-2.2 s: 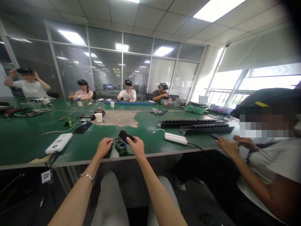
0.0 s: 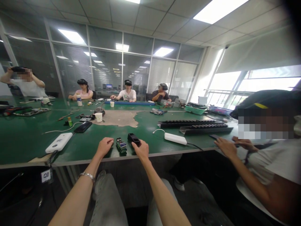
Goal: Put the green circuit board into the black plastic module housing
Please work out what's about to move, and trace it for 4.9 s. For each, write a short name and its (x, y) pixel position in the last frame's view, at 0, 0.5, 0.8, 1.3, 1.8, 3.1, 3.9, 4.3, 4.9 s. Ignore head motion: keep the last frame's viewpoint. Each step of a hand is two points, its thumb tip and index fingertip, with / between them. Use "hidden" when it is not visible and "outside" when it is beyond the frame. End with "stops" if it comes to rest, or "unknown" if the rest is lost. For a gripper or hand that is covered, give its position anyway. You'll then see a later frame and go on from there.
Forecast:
black plastic module housing: (134, 139) (133, 141) (130, 136) (122, 140) (121, 144) (123, 138) (133, 140) (133, 139) (121, 141)
right hand: (134, 142)/(137, 141) (134, 147)/(138, 141) (131, 141)/(134, 138) (121, 144)/(125, 140) (121, 149)/(126, 142) (124, 142)/(127, 141) (135, 145)/(140, 138) (135, 142)/(137, 139) (122, 144)/(126, 140)

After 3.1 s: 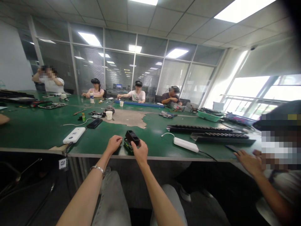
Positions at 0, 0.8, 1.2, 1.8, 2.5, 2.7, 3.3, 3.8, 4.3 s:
black plastic module housing: (132, 137) (142, 141) (142, 140) (130, 140) (130, 144) (130, 144) (131, 144) (137, 135) (140, 141)
left hand: (122, 139)/(123, 139) (122, 139)/(123, 139) (122, 139)/(123, 139) (122, 139)/(123, 139) (124, 139)/(125, 140) (124, 139)/(125, 140) (124, 140)/(127, 137) (124, 146)/(125, 133) (132, 153)/(124, 133)
right hand: (134, 142)/(136, 141) (144, 146)/(149, 140) (144, 143)/(146, 140) (132, 143)/(135, 140) (133, 148)/(139, 141) (140, 154)/(141, 149) (130, 147)/(136, 141) (138, 138)/(140, 137) (142, 145)/(146, 140)

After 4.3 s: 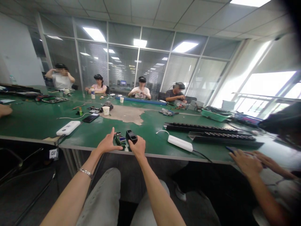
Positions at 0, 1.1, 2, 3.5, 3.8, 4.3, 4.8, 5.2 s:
black plastic module housing: (132, 136) (121, 133) (120, 139) (130, 135) (126, 130) (121, 134) (120, 139) (121, 139)
left hand: (120, 148)/(114, 128) (119, 149)/(116, 131) (113, 138)/(114, 135) stops
right hand: (131, 140)/(137, 136) (121, 135)/(124, 133) (120, 142)/(124, 138) (132, 139)/(135, 134) (129, 133)/(132, 130) (122, 136)/(125, 132) (120, 141)/(125, 136) (121, 143)/(124, 142)

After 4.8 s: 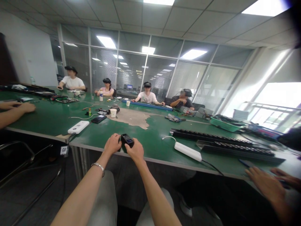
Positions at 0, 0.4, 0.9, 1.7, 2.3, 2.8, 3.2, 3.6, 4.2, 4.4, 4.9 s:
black plastic module housing: (127, 141) (127, 141) (133, 132) (137, 138) (136, 132) (127, 136) (127, 141) (127, 140) (137, 136) stops
right hand: (127, 144)/(132, 139) (127, 145)/(131, 145) (134, 137)/(135, 138) (138, 143)/(145, 136) (139, 135)/(142, 133) (129, 138)/(133, 134) (128, 145)/(131, 138) (128, 144)/(132, 136) (139, 141)/(142, 134) stops

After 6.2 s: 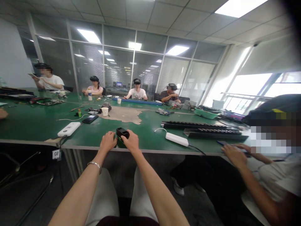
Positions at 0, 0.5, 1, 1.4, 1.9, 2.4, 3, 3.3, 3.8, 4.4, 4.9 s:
black plastic module housing: (122, 133) (122, 137) (124, 134) (134, 133) (133, 137) (130, 130) (124, 137) (124, 138) (129, 129) (133, 136) (128, 131)
left hand: (117, 138)/(116, 134) (116, 138)/(117, 133) (119, 144)/(118, 129) (124, 145)/(117, 130) (125, 146)/(119, 133) (125, 146)/(120, 134) (116, 139)/(115, 129) (117, 138)/(117, 131) stops
right hand: (123, 136)/(127, 131) (123, 140)/(127, 134) (124, 137)/(129, 132) (134, 135)/(138, 131) (133, 141)/(139, 134) (131, 133)/(135, 129) (124, 140)/(127, 135) (123, 142)/(127, 137) (130, 132)/(134, 128) (134, 140)/(138, 134) (130, 133)/(133, 130)

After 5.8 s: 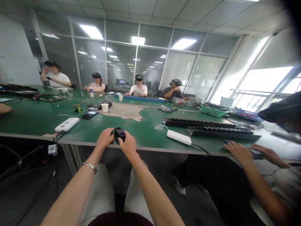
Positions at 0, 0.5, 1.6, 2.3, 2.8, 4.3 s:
black plastic module housing: (120, 134) (121, 128) (129, 132) (122, 129) (121, 130) (130, 132)
right hand: (120, 138)/(124, 132) (122, 132)/(126, 125) (131, 136)/(134, 130) (124, 130)/(127, 126) (120, 132)/(124, 128) (130, 136)/(134, 129)

